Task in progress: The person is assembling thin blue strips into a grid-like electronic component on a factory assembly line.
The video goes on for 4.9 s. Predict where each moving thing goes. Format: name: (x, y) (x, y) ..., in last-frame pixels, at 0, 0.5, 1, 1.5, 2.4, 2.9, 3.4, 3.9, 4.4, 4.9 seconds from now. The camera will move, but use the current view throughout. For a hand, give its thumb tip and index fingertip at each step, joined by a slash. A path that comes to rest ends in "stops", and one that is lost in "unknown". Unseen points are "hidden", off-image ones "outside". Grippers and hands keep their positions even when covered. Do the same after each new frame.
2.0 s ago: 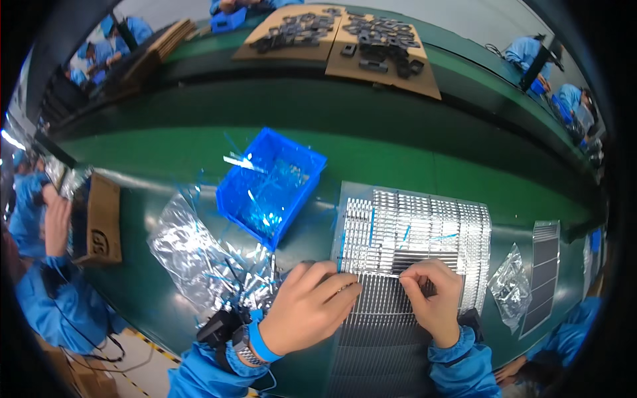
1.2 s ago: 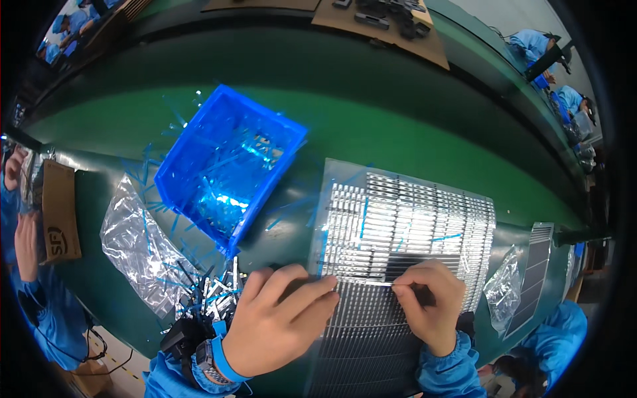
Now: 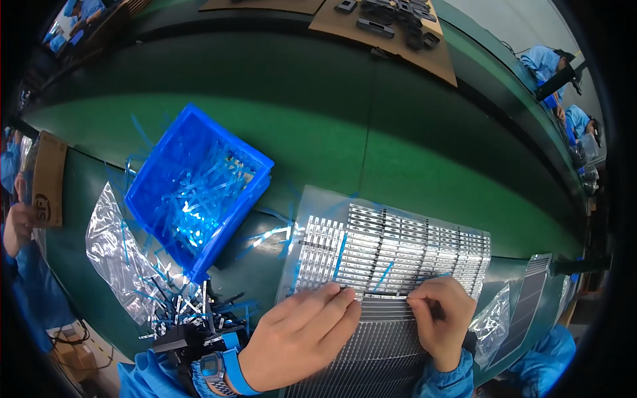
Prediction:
thin silver strip: (383, 297) (385, 297) (383, 296) (386, 296) (390, 295) (388, 283) hidden hidden hidden hidden
thin silver strip: hidden hidden hidden hidden hidden hidden hidden hidden (195, 394) (386, 325)
left hand: (338, 325)/(352, 306) (339, 324)/(353, 307) (345, 327)/(360, 305) (341, 325)/(373, 296) (333, 323)/(375, 293) (328, 317)/(373, 290) (260, 355)/(270, 339) (208, 314)/(207, 309) (188, 356)/(191, 360) (344, 333)/(360, 337)
right hand: (410, 297)/(416, 295) (412, 297)/(418, 293) (411, 297)/(415, 295) (407, 299)/(413, 294) (403, 300)/(409, 291) (400, 283)/(410, 275) (410, 274)/(418, 267) (409, 276)/(414, 272) (414, 283)/(421, 279) (394, 329)/(403, 317)

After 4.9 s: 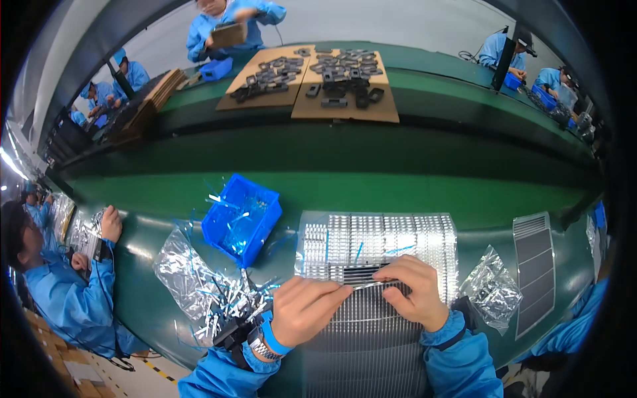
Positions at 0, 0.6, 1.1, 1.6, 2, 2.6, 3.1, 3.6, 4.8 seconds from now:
thin silver strip: (368, 285) (362, 303) (360, 303) (357, 306) (357, 304) (359, 307) (372, 310) (361, 301) (367, 274)
left hand: (341, 295)/(347, 290) (355, 308)/(351, 302) (353, 304)/(352, 301) (355, 307)/(354, 306) (355, 305)/(354, 304) (356, 309)/(356, 306) (353, 316)/(349, 316) (348, 311)/(343, 314) (317, 297)/(327, 270)
right hand: (377, 289)/(381, 279) (364, 306)/(368, 298) (365, 305)/(364, 299) (364, 309)/(364, 303) unknown

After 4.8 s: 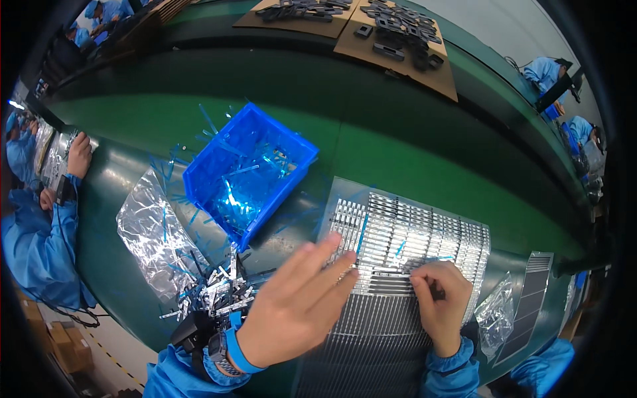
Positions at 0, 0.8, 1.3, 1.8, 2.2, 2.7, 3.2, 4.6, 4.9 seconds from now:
left hand: (332, 299)/(356, 271) (342, 307)/(362, 278) (344, 306)/(362, 277) (342, 305)/(362, 277) (354, 316)/(374, 276) (362, 317)/(380, 277) (374, 314)/(391, 277) (243, 314)/(244, 300) (270, 319)/(266, 306)

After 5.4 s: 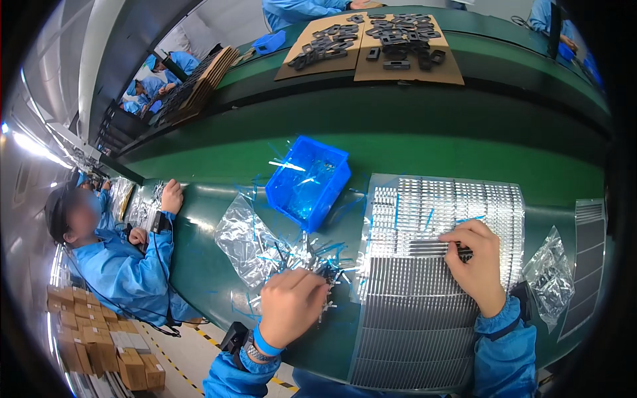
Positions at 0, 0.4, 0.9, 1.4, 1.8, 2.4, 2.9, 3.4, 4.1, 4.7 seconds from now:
thin silver strip: hidden hidden hidden hidden (293, 278) (386, 275) (412, 277) (395, 258) (427, 283) (432, 280)
left hand: (324, 286)/(320, 286) (289, 274)/(286, 277) (269, 267)/(266, 271) (276, 270)/(274, 273) (280, 274)/(279, 277) (386, 270)/(385, 266) (413, 269)/(414, 266) (396, 254)/(398, 261) (421, 291)/(419, 284) (418, 284)/(424, 278)

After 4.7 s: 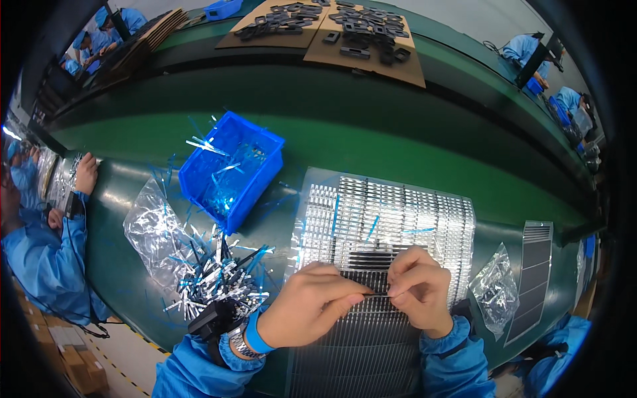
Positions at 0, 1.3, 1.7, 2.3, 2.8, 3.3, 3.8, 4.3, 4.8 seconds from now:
thin silver strip: (376, 296) (367, 293) (368, 300) (380, 300) (363, 287) (369, 272) (382, 247) (372, 254) (368, 258)
left hand: (360, 299)/(367, 292) (360, 297)/(351, 293) (361, 300)/(354, 296) (360, 313)/(357, 311) (348, 287)/(344, 290) (335, 278)/(327, 281) (263, 247)/(256, 195) (336, 291)/(344, 265) (330, 291)/(343, 259)
right hand: (384, 301)/(386, 292) (376, 292)/(374, 288) (374, 301)/(372, 296) (371, 298)/(370, 288) (372, 294)/(375, 281) (390, 273)/(395, 266) (402, 255)/(405, 247) (399, 262)/(401, 253) (396, 269)/(399, 260)

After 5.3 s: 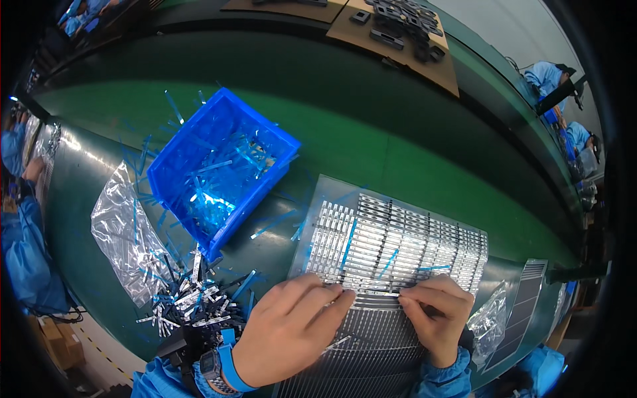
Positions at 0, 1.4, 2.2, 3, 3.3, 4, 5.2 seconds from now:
thin silver strip: (376, 294) (383, 292) (395, 283) (377, 283) (377, 283) hidden hidden
left hand: (328, 326)/(347, 295) (351, 328)/(369, 295) (360, 330)/(377, 294) (347, 339)/(355, 329) (344, 335)/(349, 330) stops
right hand: (399, 302)/(405, 291) (397, 298)/(402, 289) (401, 289)/(401, 276) (398, 287)/(401, 277) (397, 288)/(398, 281) (394, 292)/(395, 286) (390, 301)/(394, 295)

